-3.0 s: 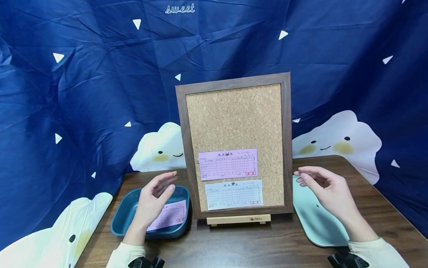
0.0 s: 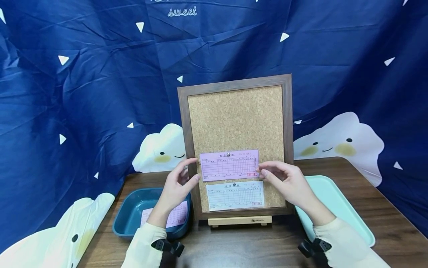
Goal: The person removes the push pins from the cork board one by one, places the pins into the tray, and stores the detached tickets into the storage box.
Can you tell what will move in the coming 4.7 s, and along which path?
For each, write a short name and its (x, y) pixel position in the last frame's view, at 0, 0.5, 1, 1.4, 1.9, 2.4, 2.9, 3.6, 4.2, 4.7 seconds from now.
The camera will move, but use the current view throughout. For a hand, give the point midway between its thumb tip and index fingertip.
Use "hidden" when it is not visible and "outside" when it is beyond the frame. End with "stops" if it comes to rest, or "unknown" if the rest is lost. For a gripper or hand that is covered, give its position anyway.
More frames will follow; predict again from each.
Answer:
left hand: (203, 168) (205, 167) (207, 164) (209, 163) (210, 162) (210, 162) (211, 163) (211, 166) (212, 171) (212, 173)
right hand: (266, 169) (259, 168) (253, 165) (248, 163) (245, 159) (241, 157) (238, 156) (236, 156) stops

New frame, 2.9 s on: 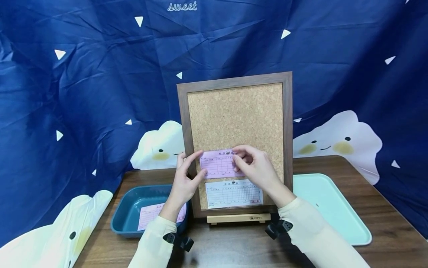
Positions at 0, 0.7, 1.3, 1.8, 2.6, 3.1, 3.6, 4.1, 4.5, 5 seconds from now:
left hand: (210, 161) (210, 164) (211, 169) stops

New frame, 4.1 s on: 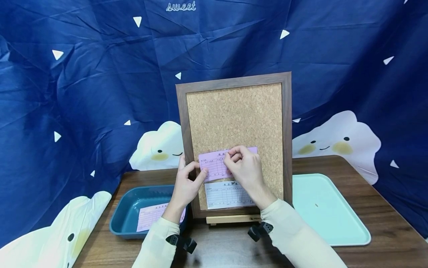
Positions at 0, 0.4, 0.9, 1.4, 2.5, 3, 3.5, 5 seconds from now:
pink paper ticket: (227, 165) (227, 166) (227, 166) (227, 165) (225, 163) (222, 161) (214, 159) (205, 162)
small push pin: (227, 153) (227, 153) (228, 153) (229, 153) (232, 155) (234, 156) (234, 157) (235, 159)
left hand: (211, 171) (211, 171) (211, 170) (212, 171) (208, 170) (205, 169) (197, 166) (185, 162)
right hand: (233, 155) (233, 155) (233, 156) (234, 157) (238, 158) (240, 159) stops

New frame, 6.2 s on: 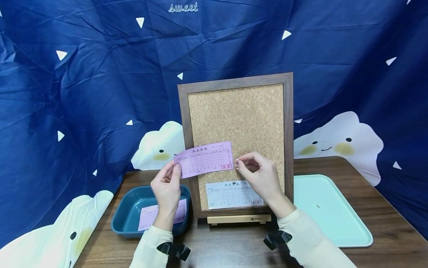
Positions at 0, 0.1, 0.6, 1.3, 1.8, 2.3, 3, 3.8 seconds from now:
pink paper ticket: (203, 159) (203, 159) (204, 160) (204, 163) (202, 162) (201, 162) (198, 164) (195, 164)
small push pin: (237, 160) (237, 160) (237, 161) (239, 160) (243, 160) (247, 161) (252, 161) (258, 162)
left hand: (183, 162) (183, 162) (183, 162) (183, 162) (181, 163) (178, 163) (176, 165) (173, 166)
right hand: (244, 162) (244, 162) (245, 162) (246, 162) (249, 162) (253, 162) (259, 163) (265, 164)

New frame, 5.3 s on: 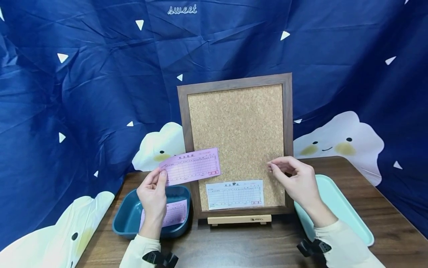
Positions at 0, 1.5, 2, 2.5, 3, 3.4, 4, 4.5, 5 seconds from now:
pink paper ticket: (190, 167) (184, 169) (182, 171) (179, 174) (175, 175) (171, 176) (167, 179) (162, 183) (160, 185)
small push pin: (270, 164) (283, 165) (287, 166) (293, 167) (298, 169) (301, 170) (305, 171) (310, 173) (311, 176)
left hand: (169, 169) (163, 172) (160, 173) (158, 175) (154, 177) (150, 178) (146, 181) (141, 184) (139, 186)
right hand: (276, 165) (291, 166) (294, 167) (301, 168) (306, 170) (309, 171) (313, 172) (317, 173) (319, 177)

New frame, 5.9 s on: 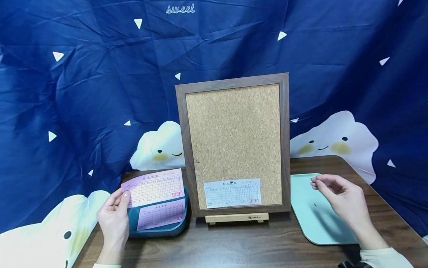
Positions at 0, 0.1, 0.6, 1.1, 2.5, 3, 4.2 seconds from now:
pink paper ticket: (153, 187) (153, 188) (151, 191) (150, 195) (151, 205) (153, 206) (161, 215)
small push pin: (313, 179) (313, 179) (317, 182) (319, 185) (321, 198) (319, 199) (321, 222)
left hand: (132, 188) (132, 188) (131, 192) (129, 195) (132, 202) (133, 202) (131, 198)
right hand: (321, 180) (321, 180) (324, 182) (327, 185) (328, 199) stops

